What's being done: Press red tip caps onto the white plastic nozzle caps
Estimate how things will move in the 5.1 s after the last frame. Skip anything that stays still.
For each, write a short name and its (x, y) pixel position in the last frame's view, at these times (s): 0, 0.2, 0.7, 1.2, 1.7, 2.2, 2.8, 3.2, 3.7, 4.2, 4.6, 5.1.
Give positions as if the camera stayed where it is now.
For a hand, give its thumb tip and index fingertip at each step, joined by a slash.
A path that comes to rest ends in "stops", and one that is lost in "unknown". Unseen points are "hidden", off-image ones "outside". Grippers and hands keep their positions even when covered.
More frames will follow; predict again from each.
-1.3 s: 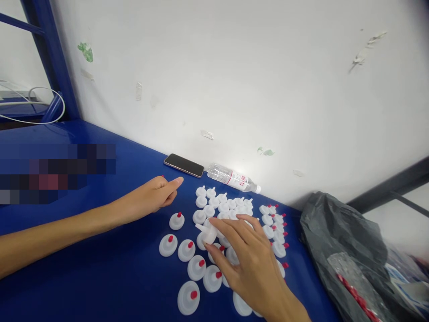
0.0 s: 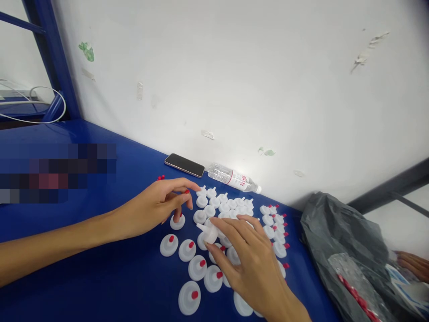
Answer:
white plastic nozzle cap: (210, 233) (210, 233) (209, 234) (208, 238) (216, 243) (201, 258) (195, 201) (182, 201) (185, 213) stops
small red tip cap: (187, 191) (190, 195) (194, 218) (195, 228) (202, 237) (193, 276) (194, 206) (191, 206) (189, 206) stops
white plastic nozzle cap: (200, 216) (200, 216) (200, 216) (200, 216) (200, 216) (200, 216) (200, 216) (200, 216) (200, 216) (200, 216) (200, 216) (203, 228)
left hand: (194, 195)/(199, 194) (200, 200)/(196, 202) (203, 225)/(200, 223) (201, 234)/(207, 233) (206, 241)/(217, 216) (193, 301)/(200, 286) (204, 210)/(207, 201) (196, 192)/(194, 203) (195, 207)/(194, 212) (180, 193)/(183, 194) (162, 190)/(168, 191) (158, 190)/(164, 194)
right hand: (213, 239)/(209, 221) (212, 239)/(210, 221) (211, 241)/(209, 223) (212, 245)/(207, 226) (222, 246)/(216, 232) (211, 257)/(202, 249) (202, 256)/(195, 222) (197, 262)/(191, 227) (197, 260)/(191, 225) (202, 250)/(198, 218) (205, 243)/(199, 217) (211, 240)/(201, 224)

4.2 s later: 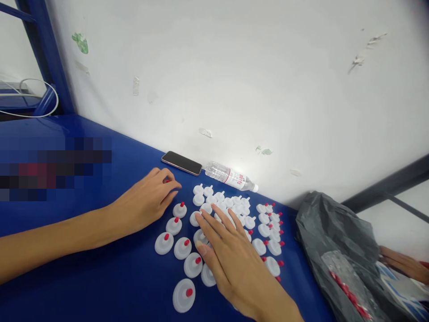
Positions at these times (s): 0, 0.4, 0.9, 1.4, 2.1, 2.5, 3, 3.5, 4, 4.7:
white plastic nozzle cap: (195, 218) (195, 218) (198, 226) (207, 225) (207, 224) (208, 224) (207, 226) (206, 227) (207, 238) hidden
left hand: (177, 191)/(180, 192) (158, 188)/(165, 189) (154, 188)/(160, 192) (150, 190)/(164, 190) (148, 190)/(171, 191) (174, 195)/(193, 199) (168, 211)/(199, 221) (178, 229)/(206, 236) (184, 243)/(206, 248) (186, 247)/(202, 254)
right hand: (197, 248)/(193, 216) (200, 241)/(195, 215) (206, 238)/(197, 222) (213, 230)/(203, 232) (215, 231)/(204, 235) (217, 232)/(205, 235) (218, 231)/(207, 234) (209, 235)/(202, 234) (213, 237)/(208, 249) (210, 239)/(206, 254)

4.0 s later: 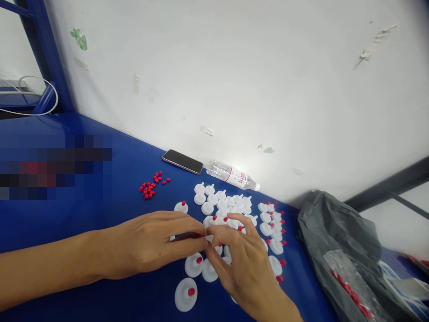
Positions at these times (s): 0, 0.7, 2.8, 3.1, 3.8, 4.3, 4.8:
white plastic nozzle cap: (209, 238) hidden (199, 243) (198, 243) (198, 240) (195, 235) (189, 221)
small red tip cap: hidden hidden (197, 264) (196, 265) (196, 256) (206, 245) (203, 218)
right hand: (215, 237)/(211, 249) (212, 239)/(208, 255) (222, 255)/(203, 286) (219, 252)/(204, 283) (213, 251)/(195, 271) (219, 243)/(208, 242) (222, 233)/(209, 224)

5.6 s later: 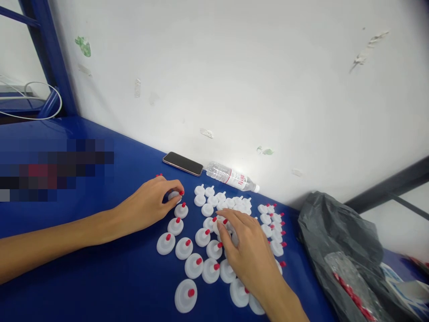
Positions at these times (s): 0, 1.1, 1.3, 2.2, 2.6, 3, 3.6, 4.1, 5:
white plastic nozzle cap: hidden hidden hidden hidden hidden hidden hidden (220, 221) (233, 215)
white nozzle cap with red tip: hidden (217, 227) (217, 227) (217, 227) (217, 227) (217, 229) (215, 232) (213, 235) (209, 238)
left hand: (182, 195)/(181, 198) (160, 183)/(165, 186) (164, 184)/(164, 188) (172, 189)/(168, 194) stops
right hand: (222, 223)/(215, 213) (224, 221)/(216, 220) (224, 220)/(216, 222) (228, 217)/(219, 213) (224, 220)/(217, 210) (224, 220)/(216, 230) (232, 217)/(226, 210) (222, 226)/(216, 217) (224, 216)/(224, 207)

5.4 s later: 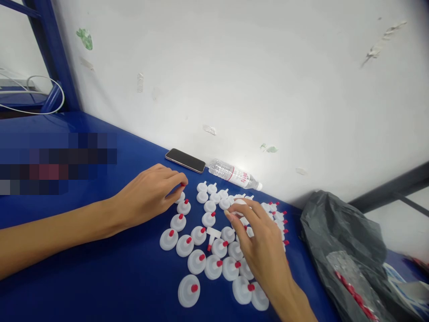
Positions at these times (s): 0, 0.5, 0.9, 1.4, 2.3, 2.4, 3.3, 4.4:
white plastic nozzle cap: (239, 208) (237, 207) (237, 213) (239, 219) hidden hidden (221, 247) (212, 244)
left hand: (181, 185)/(183, 188) (187, 189)/(191, 192) (186, 190)/(190, 192) (186, 189)/(191, 192) (194, 207)/(204, 206) (196, 217)/(206, 217) (193, 240)/(204, 253) (198, 257)/(216, 260)
right hand: (231, 213)/(227, 213) (234, 213)/(226, 218) (232, 214)/(228, 216) (244, 213)/(232, 215) (233, 218)/(229, 233) (234, 219)/(231, 237) (219, 251)/(206, 224) (215, 250)/(199, 224)

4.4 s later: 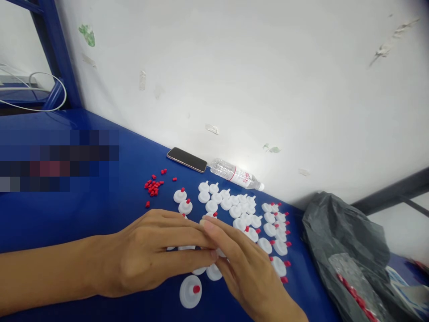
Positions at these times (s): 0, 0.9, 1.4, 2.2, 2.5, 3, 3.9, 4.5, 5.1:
left hand: (201, 259)/(220, 263) (197, 299)/(232, 277) (188, 286)/(223, 265) (178, 187)/(194, 185) (166, 185)/(177, 184) (172, 189)/(175, 194) (181, 194)/(181, 197) (158, 189)/(173, 187) (158, 189)/(174, 193)
right hand: (218, 252)/(202, 225) (200, 276)/(174, 263) (208, 266)/(176, 263) (250, 207)/(245, 205) (244, 206)/(242, 209) (263, 205)/(260, 204) (242, 210)/(235, 207) (245, 209)/(239, 212) (245, 207)/(241, 209)

